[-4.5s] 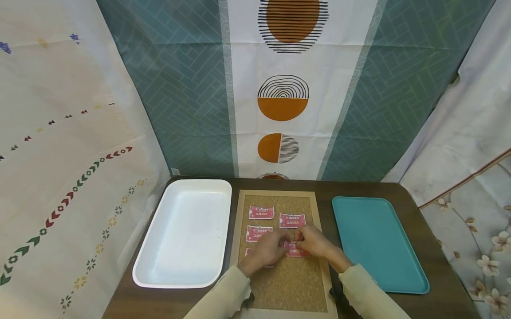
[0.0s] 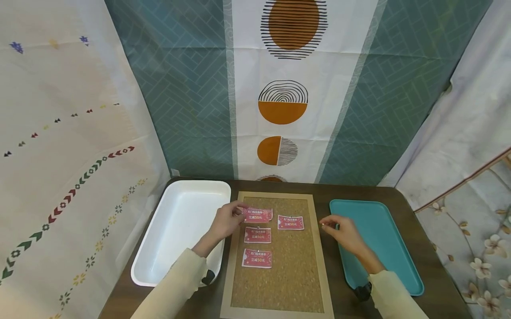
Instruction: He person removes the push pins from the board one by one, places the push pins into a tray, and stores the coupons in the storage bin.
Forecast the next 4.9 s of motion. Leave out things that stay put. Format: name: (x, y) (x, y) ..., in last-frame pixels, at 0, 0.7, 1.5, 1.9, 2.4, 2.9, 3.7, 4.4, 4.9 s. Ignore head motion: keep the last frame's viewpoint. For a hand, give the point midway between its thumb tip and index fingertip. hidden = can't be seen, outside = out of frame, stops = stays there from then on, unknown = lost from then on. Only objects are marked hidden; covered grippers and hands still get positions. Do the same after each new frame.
pink coupon: (255, 214) (224, 206) (210, 209) (209, 213) stops
small metal push pin: (321, 224) (337, 230) (349, 236) (350, 239) (349, 241) (350, 242) hidden hidden hidden
left hand: (245, 211) (212, 201) (201, 205) (199, 209) (200, 211) (201, 212) (208, 197) (241, 199) (261, 211)
right hand: (320, 226) (335, 230) (346, 238) (348, 241) (347, 243) (347, 243) (341, 232) (314, 225) (303, 220)

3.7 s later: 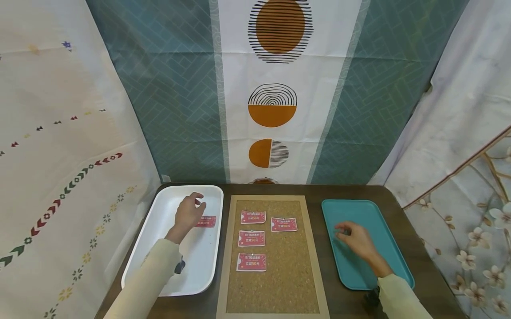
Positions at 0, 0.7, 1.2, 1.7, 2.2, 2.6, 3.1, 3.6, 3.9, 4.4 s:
left hand: (200, 201) (233, 202) (254, 214) (266, 221) (268, 220) (272, 220) stops
right hand: (333, 231) (307, 225) (296, 221) (289, 221) (283, 220) stops

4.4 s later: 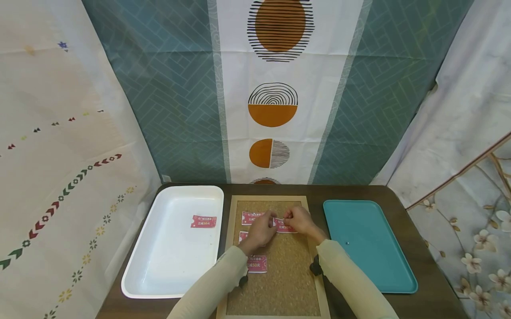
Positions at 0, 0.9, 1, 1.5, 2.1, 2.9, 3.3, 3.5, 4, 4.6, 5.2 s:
pink coupon: (284, 226) (284, 226) (285, 226) (285, 226) (285, 227) (285, 223) (281, 221) (278, 219) (271, 217) (263, 214) (254, 211)
small metal push pin: (284, 219) (284, 219) (285, 219) (285, 219) (286, 219) (293, 215) (295, 216) (297, 217) (302, 217) (312, 221) (322, 222)
left hand: (275, 222) (274, 222) (274, 222) (275, 222) (274, 222) (274, 219) (270, 217) (267, 215) (260, 212) (253, 210) (243, 206)
right hand: (283, 221) (283, 221) (283, 221) (282, 220) (283, 220) (292, 215) (294, 216) (295, 217) (301, 217) (310, 222) (321, 223)

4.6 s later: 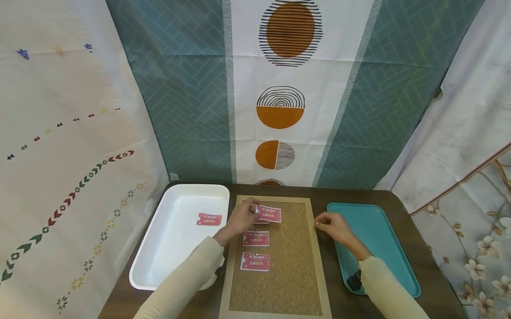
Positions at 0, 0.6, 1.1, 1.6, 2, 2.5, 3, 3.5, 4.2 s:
pink coupon: (268, 214) (259, 210) (247, 209) (236, 209) (224, 208) (208, 214) (204, 218) stops
small metal push pin: (316, 222) (326, 224) (333, 226) (342, 229) (347, 232) (347, 234) (347, 236) (347, 237) hidden
left hand: (258, 209) (249, 205) (236, 206) (223, 206) (211, 205) (196, 211) (192, 217) (193, 218) (204, 213)
right hand: (314, 224) (325, 224) (332, 227) (340, 231) (344, 233) (345, 235) (346, 238) (345, 238) (335, 233)

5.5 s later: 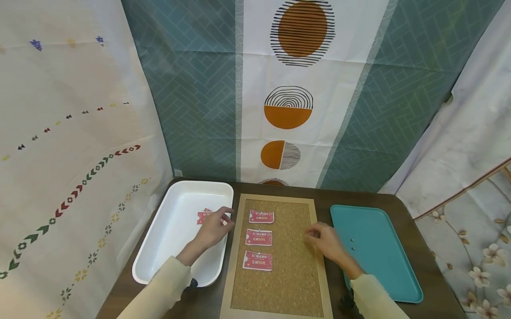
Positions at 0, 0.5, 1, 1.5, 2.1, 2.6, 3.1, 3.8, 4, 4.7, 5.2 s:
left hand: (232, 219) (241, 227) (248, 237) (251, 247) (250, 256) stops
right hand: (303, 235) (288, 235) (274, 239) (262, 247) (259, 251) stops

